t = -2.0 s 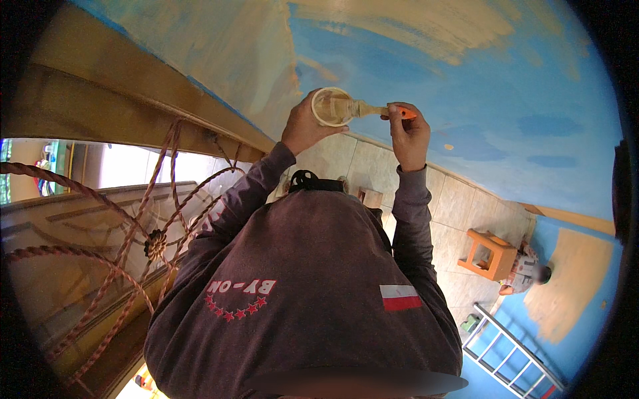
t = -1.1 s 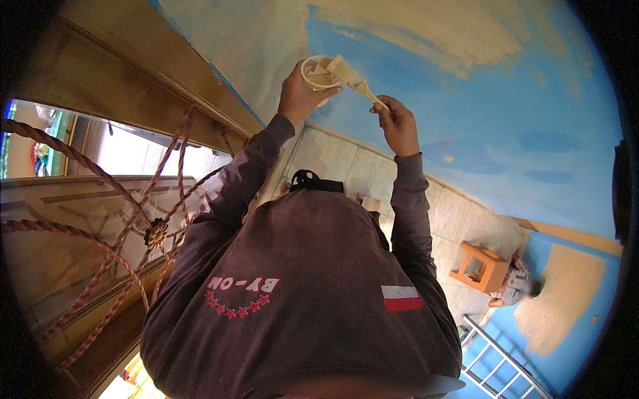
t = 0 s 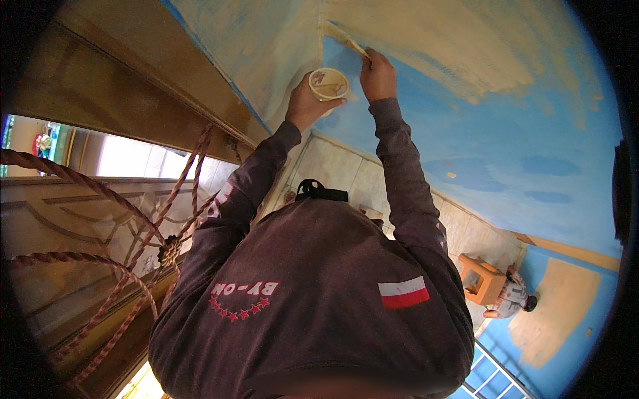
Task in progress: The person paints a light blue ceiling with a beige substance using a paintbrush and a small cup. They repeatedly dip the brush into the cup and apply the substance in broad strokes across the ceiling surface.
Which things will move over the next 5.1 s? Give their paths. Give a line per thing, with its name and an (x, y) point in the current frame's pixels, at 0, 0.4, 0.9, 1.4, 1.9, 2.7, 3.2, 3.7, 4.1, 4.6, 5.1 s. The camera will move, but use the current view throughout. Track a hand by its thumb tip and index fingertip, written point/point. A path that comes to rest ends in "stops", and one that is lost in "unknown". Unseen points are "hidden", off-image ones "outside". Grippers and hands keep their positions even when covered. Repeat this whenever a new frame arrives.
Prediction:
small plastic paint cup: (327, 85) (335, 91) (339, 105) (322, 114) (320, 116) (329, 122) (321, 120) (336, 122) (337, 124) (327, 123) (338, 124)
paintbrush with orange-tipped handle: (350, 43) (404, 69) (421, 85) (342, 49) (384, 63) (369, 52) (351, 36) (421, 70) (436, 85) (373, 48) (432, 77)
left hand: (343, 101)/(323, 76) (348, 110)/(329, 81) (350, 125)/(335, 92) (335, 132)/(319, 101) (332, 135)/(317, 103) (340, 143)/(325, 106) (334, 140)/(318, 106) (346, 142)/(332, 106) (346, 144)/(332, 107) (339, 143)/(325, 108) (348, 145)/(337, 109)
right hand: (365, 58)/(367, 52) (417, 89)/(419, 83) (429, 109)/(432, 101) (355, 67)/(357, 60) (397, 85)/(399, 77) (384, 74)/(386, 65) (366, 52)/(369, 45) (434, 90)/(436, 84) (446, 110)/(447, 103) (387, 67)/(388, 61) (446, 96)/(448, 91)

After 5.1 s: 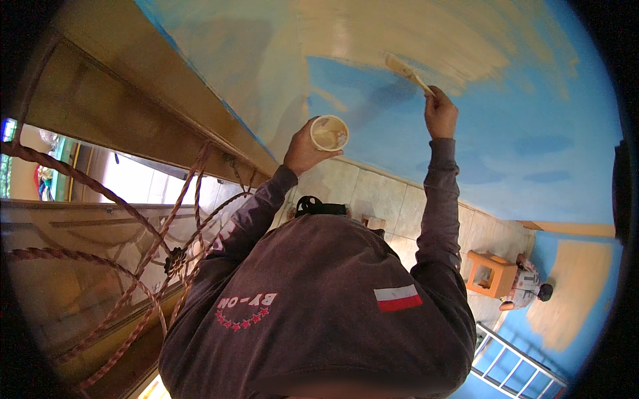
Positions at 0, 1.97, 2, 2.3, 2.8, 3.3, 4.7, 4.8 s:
small plastic paint cup: (329, 134) (340, 135) (341, 135) (342, 137) (343, 139) (318, 139) (338, 141) (335, 140)
paintbrush with orange-tipped handle: (412, 77) (416, 78) (422, 80) (450, 96) (396, 92) (324, 67) (357, 80) (340, 76)
left hand: (339, 152)/(325, 120) (350, 155)/(338, 121) (352, 155)/(339, 121) unknown
right hand: (428, 93)/(429, 88) (428, 97)/(429, 88) (432, 99)/(434, 90) (459, 115)/(462, 108) (407, 113)/(410, 103) (335, 79)/(335, 74) (370, 94)/(371, 88) (354, 89)/(354, 82)

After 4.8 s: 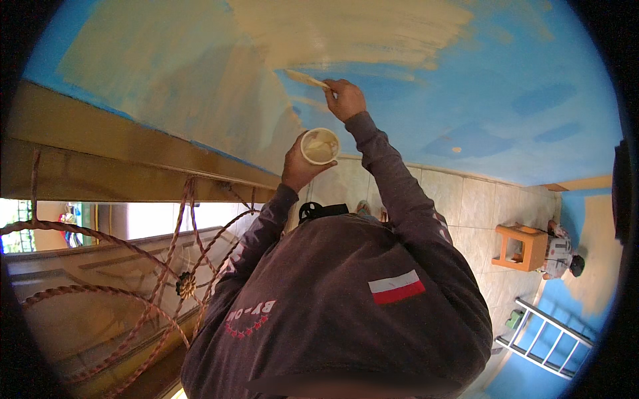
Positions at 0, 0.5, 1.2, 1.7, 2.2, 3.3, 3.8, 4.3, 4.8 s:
small plastic paint cup: (319, 147) (320, 145) (337, 147) (334, 146) (337, 147) (338, 164) (350, 160) (360, 164) (353, 171)
paintbrush with orange-tipped handle: (312, 81) (372, 79) (388, 94) (340, 79) (436, 100) (406, 225) (411, 231) (405, 248) (412, 240)
left hand: (335, 163)/(315, 133) (335, 162)/(316, 131) (349, 165)/(335, 133) (348, 164)/(333, 132) (349, 166)/(334, 133) (348, 179)/(335, 149) (359, 176)/(349, 147) (367, 180)/(363, 149) (359, 190)/(357, 158)
right hand: (328, 90)/(328, 83) (390, 90)/(389, 83) (402, 110)/(403, 103) (359, 89)/(358, 83) (444, 116)/(446, 111) (405, 221)/(405, 230) (407, 237)/(403, 246) (398, 249)/(390, 259) (401, 242)/(390, 251)

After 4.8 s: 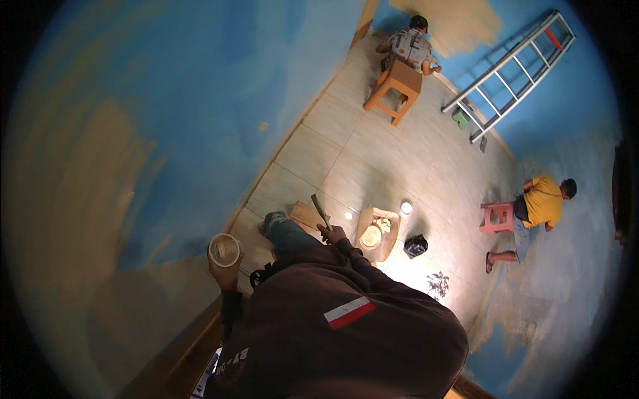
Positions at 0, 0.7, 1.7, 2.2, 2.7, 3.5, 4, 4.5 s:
small plastic paint cup: (224, 250) (234, 245) (257, 243) (261, 293) (259, 287) (250, 264) (267, 294) (273, 299)
paintbrush with orange-tipped handle: (321, 212) (317, 202) (312, 189) (313, 230) (319, 222) (293, 195) (284, 229) (295, 244)
left hand: (242, 253)/(215, 241) (251, 247)/(222, 237) (269, 232)/(241, 247) (274, 285)/(247, 293) (271, 283)/(244, 288) (262, 251)/(237, 271) (278, 284)/(254, 298) (284, 290)/(260, 300)
right hand: (317, 225)/(322, 236) (318, 224)/(329, 221) (325, 199)/(333, 190) (326, 241)/(335, 232) (332, 236)/(342, 226) (306, 202)/(313, 193) (295, 236)/(297, 225) (305, 247)/(306, 238)

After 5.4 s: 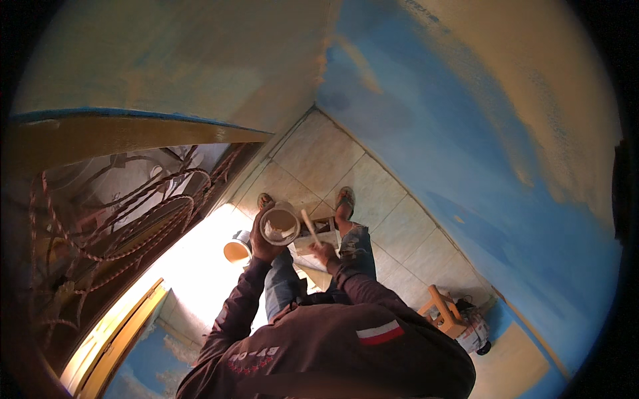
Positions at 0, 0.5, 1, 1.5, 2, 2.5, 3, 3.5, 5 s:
small plastic paint cup: (280, 225) (262, 247) (259, 238) (275, 189) (305, 167) (317, 155) (316, 158) (316, 152) (311, 159)
paintbrush with orange-tipped handle: (312, 229) (288, 278) (290, 269) (342, 111) (428, 180) (423, 183) (372, 182) (388, 196) (377, 174)
left hand: (294, 235)/(270, 206) (280, 253)/(253, 230) (276, 244)/(249, 221) (287, 200)/(268, 173) (309, 179)/(304, 154) (323, 162)/(310, 144) (324, 161)/(308, 148) (324, 155)/(310, 143) (328, 174)/(321, 177)
right hand: (305, 249)/(309, 251) (284, 292)/(293, 287) (291, 290)/(299, 288) (343, 130)/(348, 130) (418, 189)/(414, 191) (417, 197)/(412, 196) (377, 199)/(371, 197) (389, 214)/(384, 209) (379, 190)/(379, 185)

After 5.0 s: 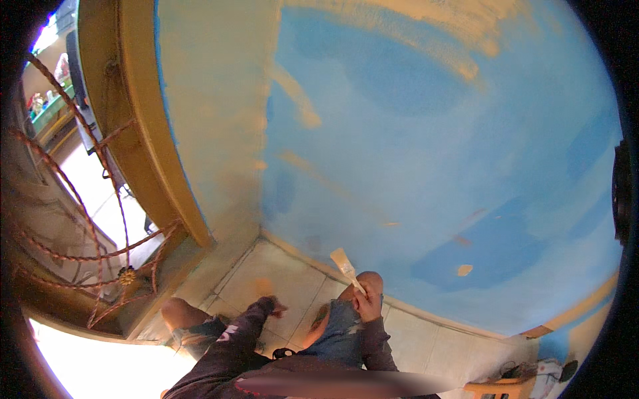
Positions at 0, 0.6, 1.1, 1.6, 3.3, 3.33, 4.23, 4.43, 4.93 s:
small plastic paint cup: (264, 286) (264, 286) (264, 286) (264, 286) (263, 287) (264, 286) (266, 255) (273, 259) (274, 259)
paintbrush with orange-tipped handle: (347, 270) (309, 272) (308, 274) (303, 279) (314, 286) (314, 285) (303, 249) (289, 245) (275, 249)
left hand: (289, 307)/(282, 314) outside outside outside (272, 294)/(256, 281) (272, 293)/(256, 280) (273, 273)/(264, 243) (276, 277)/(267, 246) (275, 279)/(268, 244)
right hand: (356, 289)/(354, 284) (315, 284)/(316, 280) (315, 284)/(315, 281) (315, 285)/(314, 286) (331, 290)/(326, 290) (332, 289)/(327, 290) (330, 243)/(322, 242) (303, 234)/(302, 236) (274, 241)/(282, 239)

